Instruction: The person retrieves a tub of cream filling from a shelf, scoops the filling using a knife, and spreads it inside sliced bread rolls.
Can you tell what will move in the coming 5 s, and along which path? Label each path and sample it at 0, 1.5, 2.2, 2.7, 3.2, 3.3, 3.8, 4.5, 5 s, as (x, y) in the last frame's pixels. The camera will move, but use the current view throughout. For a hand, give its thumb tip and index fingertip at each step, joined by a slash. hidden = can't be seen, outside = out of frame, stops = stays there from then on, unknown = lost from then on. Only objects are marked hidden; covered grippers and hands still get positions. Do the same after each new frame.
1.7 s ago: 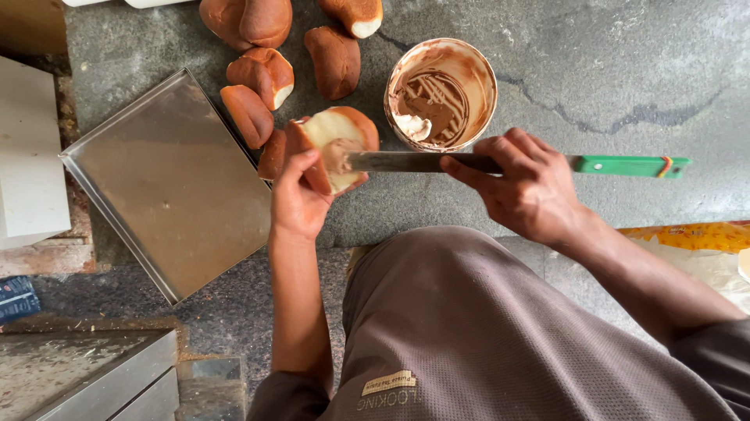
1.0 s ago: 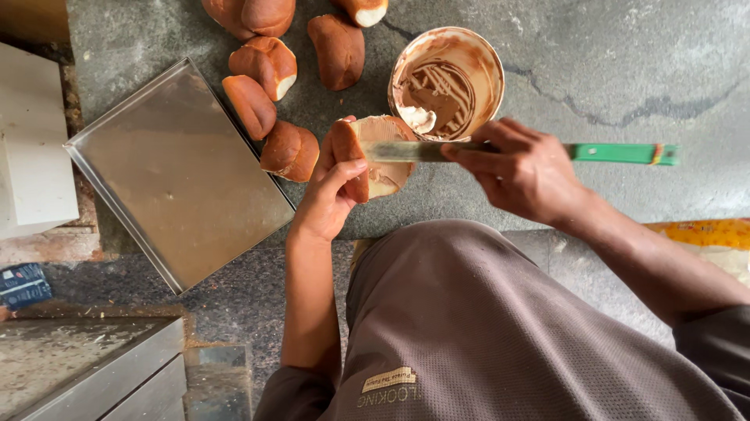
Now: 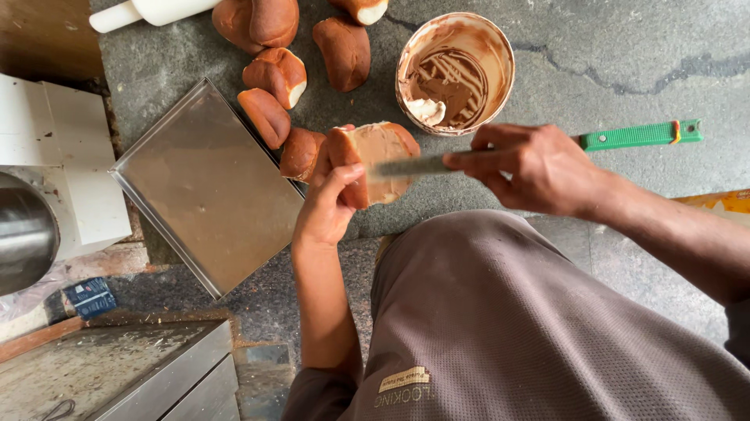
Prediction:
long knife with green handle: (492, 154) (447, 131) (524, 107) (554, 168) (528, 183) (519, 182) (542, 170) (536, 191) (542, 179)
tub of chocolate cream filling: (455, 75) (455, 75) (455, 75) (465, 111) (474, 80) (471, 79) (473, 86) (478, 81) (485, 82)
sliced brown bread roll: (373, 164) (402, 164) (348, 189) stops
sliced brown bread roll: (264, 117) (264, 117) (264, 117) (264, 117) (264, 117) (264, 117) (264, 117) (264, 117) (231, 118)
left hand: (352, 170)/(349, 130) (358, 150)/(372, 126) (376, 98)/(348, 70) (444, 91)/(419, 82) (473, 114)/(439, 106) (470, 114)/(434, 109) (459, 125)/(431, 114) (456, 127)/(433, 117) (261, 101)/(226, 106)
right hand: (470, 166)/(452, 165) (453, 147)/(443, 119) (532, 121)/(520, 97) (555, 180)/(546, 155) (527, 186)/(507, 162) (517, 182)/(503, 162) (539, 173)/(523, 155) (532, 180)/(515, 174) (540, 165)/(524, 160)

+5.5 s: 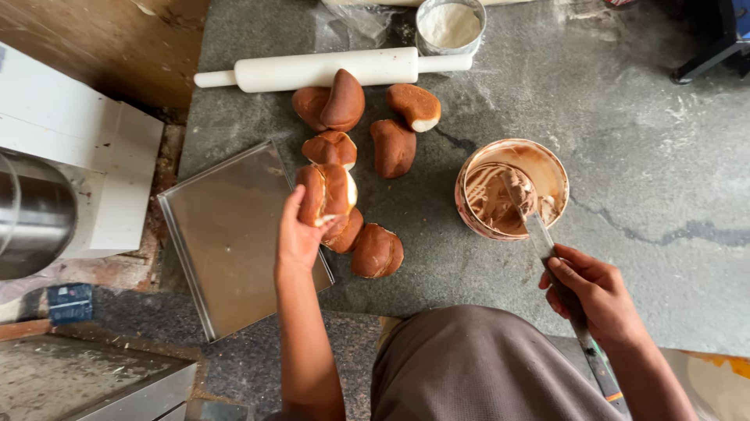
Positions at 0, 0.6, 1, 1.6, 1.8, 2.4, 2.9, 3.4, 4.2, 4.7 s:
long knife with green handle: (555, 271) (550, 280) (537, 275) (492, 218) (488, 223) (507, 260) (556, 250) (574, 211) (562, 247) (586, 234)
sliced brown bread roll: (325, 194) (419, 209) stops
sliced brown bread roll: (330, 150) (325, 152) (337, 169) (441, 222) (443, 229) (440, 224) (420, 206) (439, 225) (422, 219) (457, 244)
left hand: (297, 190)/(309, 181) (339, 145)/(296, 142) (338, 164)/(328, 167) (430, 236)/(419, 220) (428, 234)/(424, 220) (411, 208)/(428, 194) (397, 202)/(410, 179) (428, 243)/(426, 188) (405, 229)/(415, 195) (448, 271)/(448, 213)
right hand: (556, 262)/(540, 255) (550, 270)/(538, 260) (532, 275)/(524, 256) (490, 220)/(486, 204) (490, 230)/(484, 208) (508, 272)/(494, 243) (551, 262)/(538, 244) (564, 212)/(543, 203) (553, 262)/(539, 241) (561, 238)/(545, 215)

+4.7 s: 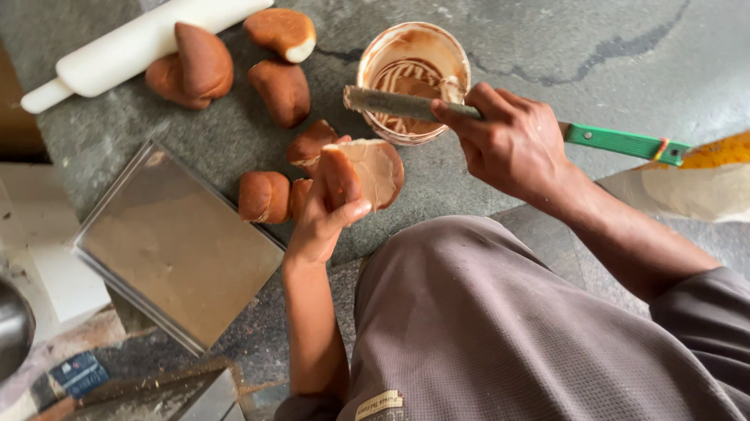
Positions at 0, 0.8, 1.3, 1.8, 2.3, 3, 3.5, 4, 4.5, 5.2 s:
long knife with green handle: (478, 113) (470, 140) (479, 134) (492, 124) (491, 138) (475, 139) (478, 147) (474, 147) (453, 137) (540, 73)
sliced brown bread roll: (361, 175) (417, 175) (417, 171) (400, 163) (350, 188) (209, 146) stops
sliced brown bread roll: (280, 92) (280, 92) (280, 92) (280, 92) (280, 92) (280, 92) (255, 83) (261, 108) (347, 170) (337, 162)
left hand: (361, 207)/(343, 145) (419, 163)/(416, 131) (432, 163)/(428, 141) (424, 151)/(417, 135) (393, 182)/(375, 155) (217, 144)/(179, 129) (286, 87)/(246, 70) (267, 119)/(220, 109) (343, 183)/(316, 153) (344, 176)/(316, 142)
right hand: (457, 127)/(432, 109) (460, 148)/(455, 123) (472, 145)/(466, 122) (488, 141)/(485, 120) (489, 144)/(481, 127) (469, 145)/(482, 116) (470, 161)/(481, 137) (465, 149)/(471, 127) (451, 146)/(452, 120) (471, 72)/(459, 73)

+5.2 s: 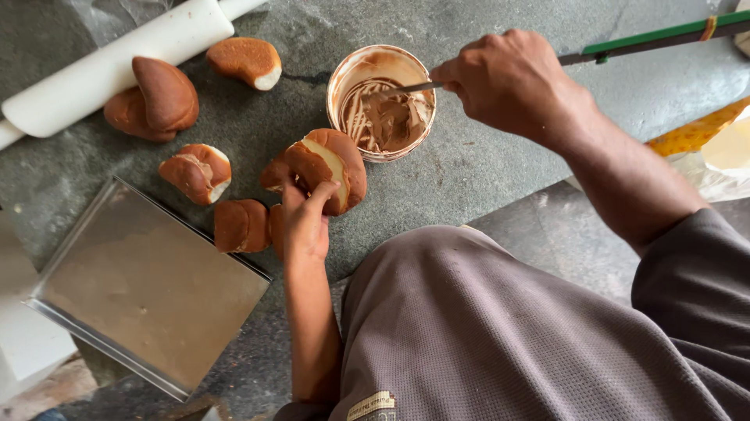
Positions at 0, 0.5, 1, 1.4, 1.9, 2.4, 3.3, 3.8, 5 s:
long knife with green handle: (516, 68) (506, 89) (513, 102) (515, 165) (498, 195) (485, 165) (427, 162) (435, 143) (469, 190)
tub of chocolate cream filling: (381, 103) (381, 103) (376, 99) (416, 107) (422, 115) (386, 94) stops
sliced brown bread roll: (325, 170) (301, 186) (343, 201) (343, 201) (343, 201) (351, 191) (363, 173) (383, 166) (330, 147)
left hand: (331, 184)/(301, 153) (315, 193)/(283, 169) (357, 125)/(338, 121) (424, 150)/(397, 123) (419, 145)/(393, 121) (363, 179)/(332, 160) (369, 185)/(333, 142) (362, 168)/(367, 152) (306, 160)/(322, 128)
right hand: (450, 72)/(438, 74) (467, 97)/(451, 97) (472, 108)/(458, 113) (495, 163)/(471, 148) (480, 186)/(468, 177) (477, 163)/(470, 150) (417, 168)/(399, 149) (432, 156)/(421, 124) (475, 199)/(447, 182)

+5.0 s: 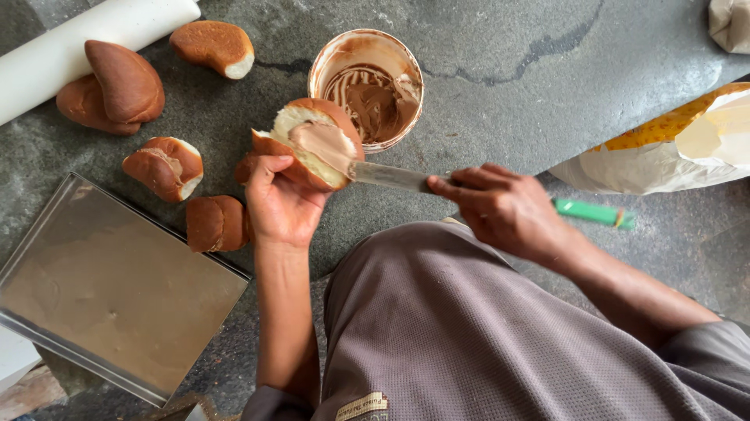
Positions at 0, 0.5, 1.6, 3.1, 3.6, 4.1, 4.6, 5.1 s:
long knife with green handle: (451, 187) (449, 162) (445, 190) (435, 154) (440, 139) (432, 152) (383, 146) (413, 151)
sliced brown bread roll: (308, 144) (343, 160) (321, 147) (227, 142) (198, 154) stops
sliced brown bread roll: (125, 82) (125, 82) (125, 82) (125, 82) (125, 82) (132, 94) (342, 157) (368, 177)
left hand: (283, 158)/(298, 123) (318, 179)/(315, 120) (304, 158)/(307, 131) (222, 134)/(190, 128) (132, 117)/(107, 116) (138, 95)/(86, 83) (350, 182)/(300, 118) (356, 193)/(335, 133)
right hand: (457, 196)/(430, 180) (435, 167)/(411, 162) (435, 203)/(410, 187) (418, 160)/(431, 121) (433, 150)/(438, 123) (428, 160)/(424, 138) (352, 177)/(350, 113) (389, 178)/(382, 130)

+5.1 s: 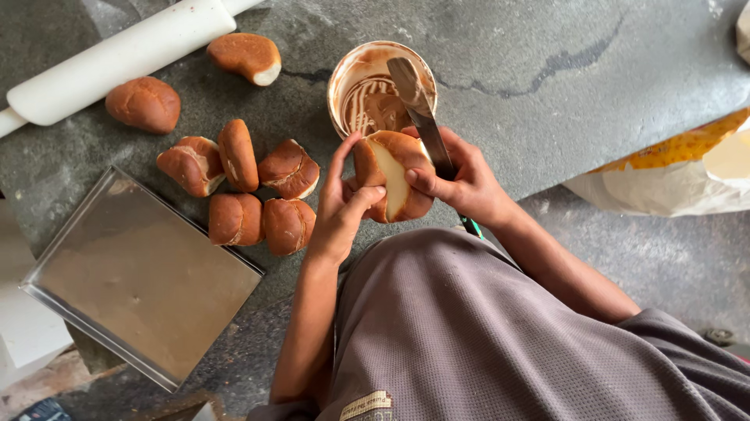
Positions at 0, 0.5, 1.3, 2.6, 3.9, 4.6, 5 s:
long knife with green handle: (437, 152) (456, 155) (464, 145) (497, 161) (475, 161) (456, 149) (426, 151)
tub of chocolate cream filling: (381, 91) (381, 91) (381, 91) (440, 110) (426, 87) (419, 79) (419, 79)
sliced brown bread roll: (393, 177) (404, 171) (376, 187) (380, 189) (380, 189) (368, 177) (389, 161)
left hand: (380, 191)/(363, 135) (388, 187)/(367, 138) (363, 199)/(358, 166) (419, 156)/(405, 125) (382, 141)/(360, 121) (359, 190)/(321, 152) (373, 178)/(364, 159)
right hand: (412, 177)/(408, 132) (429, 168)/(426, 133) (442, 163)/(439, 123) (473, 158)/(460, 123) (463, 156)/(449, 135) (446, 152)/(439, 126) (416, 157)/(407, 132)

